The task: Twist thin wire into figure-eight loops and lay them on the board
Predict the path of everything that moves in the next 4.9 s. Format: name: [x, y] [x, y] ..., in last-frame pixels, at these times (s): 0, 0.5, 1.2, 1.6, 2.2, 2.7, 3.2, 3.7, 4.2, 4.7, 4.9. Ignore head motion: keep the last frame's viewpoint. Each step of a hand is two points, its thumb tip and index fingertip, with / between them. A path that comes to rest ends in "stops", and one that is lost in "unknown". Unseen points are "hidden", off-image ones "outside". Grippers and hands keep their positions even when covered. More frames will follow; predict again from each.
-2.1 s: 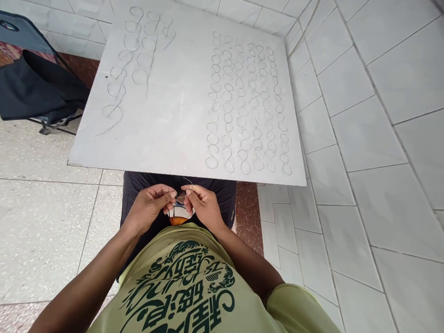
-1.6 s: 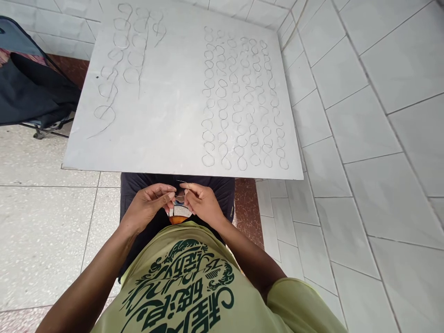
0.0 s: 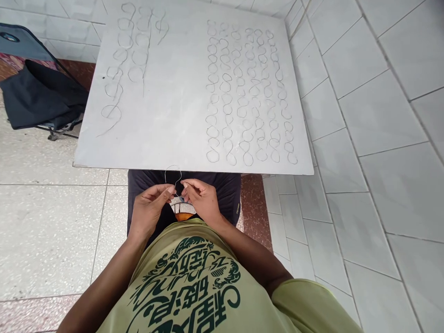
thin metal wire piece: [173, 179] [174, 180] [178, 185] [180, 188] [178, 189] [176, 191] [175, 189] [170, 185] [175, 191] stops
left hand: [173, 188]/[173, 186] [175, 191]/[175, 187] [178, 197]/[181, 194] [176, 192]/[186, 180] [170, 187]/[178, 182] [167, 202]/[177, 198] [172, 197]/[175, 197] [176, 199]/[176, 194] [173, 202]/[178, 200] [170, 202]/[175, 199] [172, 202]/[167, 183]
right hand: [184, 184]/[180, 185] [181, 188]/[178, 190] [181, 190]/[181, 194] [178, 195]/[182, 201] [176, 196]/[180, 200] [180, 197]/[182, 200] [177, 194]/[180, 199] [179, 189]/[179, 191] [180, 189]/[178, 191] [182, 189]/[180, 195] [181, 190]/[181, 197]

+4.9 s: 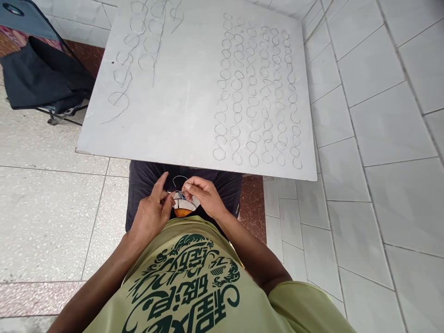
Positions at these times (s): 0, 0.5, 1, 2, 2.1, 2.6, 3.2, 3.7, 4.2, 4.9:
thin metal wire piece: [179, 187] [179, 186] [180, 188] [187, 191] [188, 190] [180, 186] [177, 186] [176, 189] [176, 185] [173, 187]
left hand: [175, 196]/[171, 177] [170, 186]/[176, 184] [174, 189]/[178, 194] [177, 192]/[182, 194] [177, 191]/[182, 191] [178, 187]/[178, 189] [174, 185]/[173, 182] [173, 185]/[177, 181] [171, 182]/[173, 178] [173, 193]/[181, 184]
right hand: [185, 185]/[184, 191] [185, 184]/[185, 191] [182, 186]/[185, 194] [187, 177]/[187, 176] [188, 177]/[187, 177] [186, 181]/[181, 182] [180, 193]/[180, 196] stops

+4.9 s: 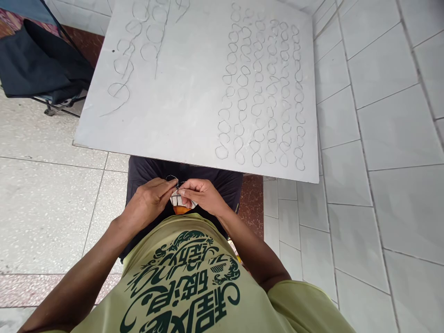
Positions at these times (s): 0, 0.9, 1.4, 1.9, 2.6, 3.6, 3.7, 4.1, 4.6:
thin metal wire piece: [173, 184] [179, 182] [180, 181] [182, 179] [178, 173] [212, 53] [215, 41] [213, 29] [211, 30]
left hand: [174, 191]/[182, 182] [174, 189]/[182, 177] [177, 188]/[179, 176] [180, 190]/[181, 173] [167, 166]/[171, 164] [214, 52]/[210, 57] [215, 38]/[210, 41] [207, 65]/[209, 49] [209, 98]/[212, 90]
right hand: [179, 192]/[180, 195] [184, 190]/[180, 178] [185, 188]/[179, 179] [187, 187]/[185, 177] [190, 190]/[185, 187] [201, 193]/[200, 199] [204, 192]/[202, 198] [209, 194]/[207, 203] [219, 75]/[213, 52]

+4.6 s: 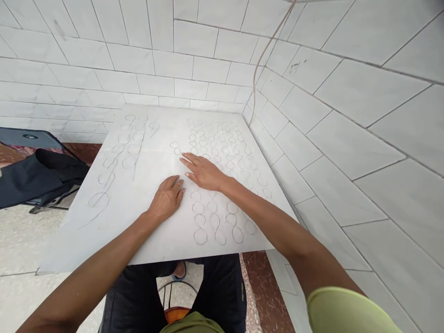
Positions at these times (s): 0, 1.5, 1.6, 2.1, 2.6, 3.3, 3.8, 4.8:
thin metal wire piece: [176, 149] [181, 124] stops
thin metal wire piece: [153, 128] [153, 128] [153, 128] [156, 148] [155, 180] [148, 207] [156, 288] [153, 291]
left hand: [183, 190]/[185, 181] [183, 190]/[187, 180] [183, 190]/[186, 180] [182, 191]/[187, 183] [193, 230]/[199, 232] [129, 294]/[130, 274] [147, 293]/[153, 279] [146, 277]/[148, 270]
right hand: [187, 175]/[180, 161] [176, 127]/[177, 119] [170, 132]/[168, 122] [160, 153]/[156, 147] [166, 184]/[166, 188] [157, 203]/[153, 203] [163, 258]/[160, 256] [158, 287]/[161, 289]

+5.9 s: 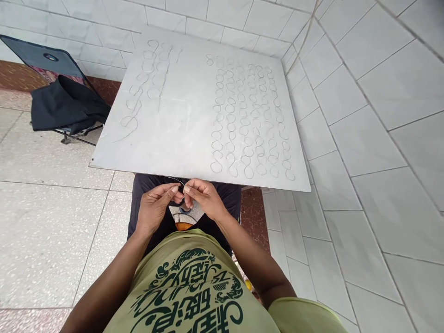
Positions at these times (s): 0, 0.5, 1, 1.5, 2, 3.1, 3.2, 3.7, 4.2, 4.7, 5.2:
thin metal wire piece: [178, 185] [175, 189] [174, 190] [179, 188] [180, 186] [196, 213] [196, 212] [190, 212] [192, 211] [188, 213] [186, 211]
left hand: [178, 189]/[180, 186] [177, 190]/[180, 190] [180, 192]/[182, 194] [177, 195]/[178, 191] [180, 187]/[177, 185] [197, 214]/[196, 217] [197, 214]/[195, 218] [192, 216]/[189, 222] [191, 211]/[185, 217] [189, 213]/[185, 217] [186, 211]/[183, 215]
right hand: [186, 187]/[186, 195] [184, 193]/[185, 201] [184, 196]/[186, 203] [184, 196]/[186, 202] [187, 192]/[186, 198] [195, 198]/[196, 195] [195, 197]/[198, 193] [199, 189]/[201, 186] [188, 202]/[190, 204] [187, 198]/[195, 207] [183, 204]/[192, 199]

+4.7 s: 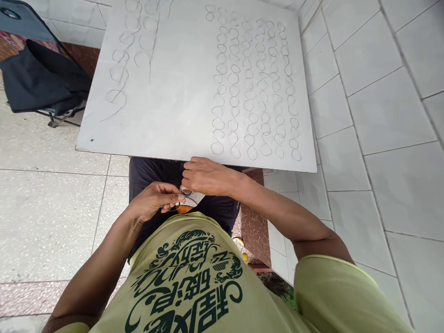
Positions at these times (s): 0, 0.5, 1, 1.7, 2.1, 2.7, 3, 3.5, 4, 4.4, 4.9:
thin metal wire piece: [185, 198] [184, 196] [175, 188] [170, 176] [165, 170] [166, 171] [163, 171] [169, 173] [172, 175] stops
left hand: [187, 198]/[182, 202] [184, 196]/[181, 199] [176, 192]/[176, 193] [169, 186]/[169, 188] [163, 184]/[165, 185] [165, 183]/[167, 184] [163, 179]/[165, 180] [168, 183]/[169, 185] [173, 184]/[174, 189] stops
right hand: [184, 182]/[194, 191] [180, 188]/[190, 183] [185, 181]/[187, 182] [182, 172]/[181, 176] [182, 176]/[176, 173] [180, 171]/[174, 169] [176, 177]/[172, 175] [180, 174]/[179, 177] [179, 173]/[185, 184] [189, 182]/[176, 178] [180, 187]/[182, 188]

